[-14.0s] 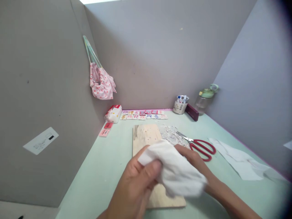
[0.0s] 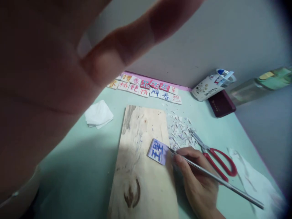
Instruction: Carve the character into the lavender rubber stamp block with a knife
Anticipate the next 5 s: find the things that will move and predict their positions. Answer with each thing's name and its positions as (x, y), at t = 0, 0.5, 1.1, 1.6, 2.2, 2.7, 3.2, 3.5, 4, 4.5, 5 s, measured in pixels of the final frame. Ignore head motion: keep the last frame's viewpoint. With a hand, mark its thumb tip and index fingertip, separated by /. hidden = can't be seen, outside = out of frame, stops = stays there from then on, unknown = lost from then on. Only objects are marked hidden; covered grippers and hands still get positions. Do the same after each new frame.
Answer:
silver craft knife: (214, 177) (217, 177) (215, 180) (205, 179) (200, 178) (201, 179) (205, 177) (205, 176) (203, 180) (202, 183) (196, 186)
lavender rubber stamp block: (157, 152) (157, 152) (157, 152) (160, 157) (160, 157) (161, 157) (161, 157) (161, 157) (160, 158) (160, 159) (160, 160)
right hand: (179, 155)/(178, 155) (179, 155)/(178, 155) (182, 157)/(178, 157) (178, 157)/(176, 162) (176, 157)/(173, 161) (175, 156)/(172, 162) (176, 156)/(175, 164) (176, 156)/(175, 163) (176, 157)/(175, 165) (173, 157)/(176, 166) (175, 159)/(178, 170)

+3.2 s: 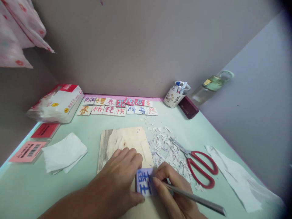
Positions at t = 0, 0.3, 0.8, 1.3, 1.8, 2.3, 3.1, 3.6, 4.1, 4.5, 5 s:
silver craft knife: (187, 195) (187, 193) (187, 200) (187, 203) (182, 210) (180, 213) (179, 214) (179, 215) (187, 213) (192, 217) (191, 216)
left hand: (134, 187)/(137, 176) (133, 187)/(137, 176) (138, 204)/(142, 169) (141, 195)/(150, 168) (143, 198)/(148, 171) (143, 199)/(147, 172) (143, 200)/(146, 174) (143, 199)/(145, 175) (137, 193)/(142, 176) (143, 195)/(139, 177) (143, 186)/(153, 172)
right hand: (158, 177)/(158, 188) (158, 177)/(158, 188) (158, 179)/(159, 190) (156, 179)/(160, 190) (158, 181)/(163, 195) (158, 183)/(163, 197) (157, 185)/(162, 198) (157, 183)/(163, 198) (157, 182)/(162, 196) (156, 185)/(162, 197) (155, 189)/(162, 199)

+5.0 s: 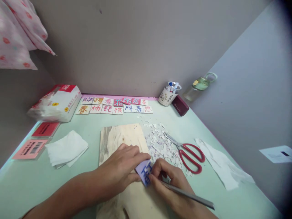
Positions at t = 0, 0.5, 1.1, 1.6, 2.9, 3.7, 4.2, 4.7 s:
silver craft knife: (181, 192) (181, 200) (174, 202) (175, 204) (177, 202) (180, 199) (177, 202) (164, 206)
left hand: (141, 174)/(149, 162) (140, 178)/(147, 161) (138, 174)/(146, 162) (138, 174)/(146, 163) (139, 178)/(143, 161) (139, 181)/(144, 158) (140, 179)/(141, 167) (141, 178)/(138, 170)
right hand: (151, 175)/(157, 182) (153, 175)/(160, 185) (155, 177)/(161, 189) (155, 178)/(161, 190) (155, 175)/(162, 188) (156, 172)/(163, 185) (155, 174)/(163, 189) (155, 179)/(158, 196)

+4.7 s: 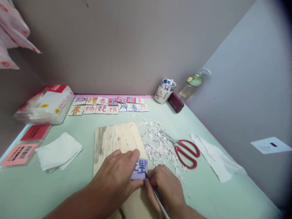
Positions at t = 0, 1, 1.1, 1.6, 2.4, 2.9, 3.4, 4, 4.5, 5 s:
silver craft knife: (160, 203) (176, 173) (176, 174) (183, 176) (196, 179) (162, 189) (163, 189) (176, 184) (187, 175) (183, 174)
lavender rubber stamp block: (139, 169) (139, 170) (139, 170) (140, 171) (142, 172) (145, 170) (149, 167) (141, 168) stops
left hand: (138, 177)/(134, 169) (131, 177)/(134, 171) (131, 177)/(134, 171) (132, 177)/(144, 168) (143, 167)/(144, 176) (140, 171)/(147, 173) (145, 172)/(147, 181) (139, 153)/(139, 156) (137, 151)/(138, 144) (141, 165)/(145, 147)
right hand: (151, 177)/(154, 193) (152, 171)/(161, 172) (153, 174)/(162, 175) (157, 192)/(155, 199) (163, 167)/(160, 168) (145, 184)/(147, 168) (149, 179)/(150, 167) (160, 175)/(153, 161) (164, 164)/(165, 164) (161, 166)/(166, 170)

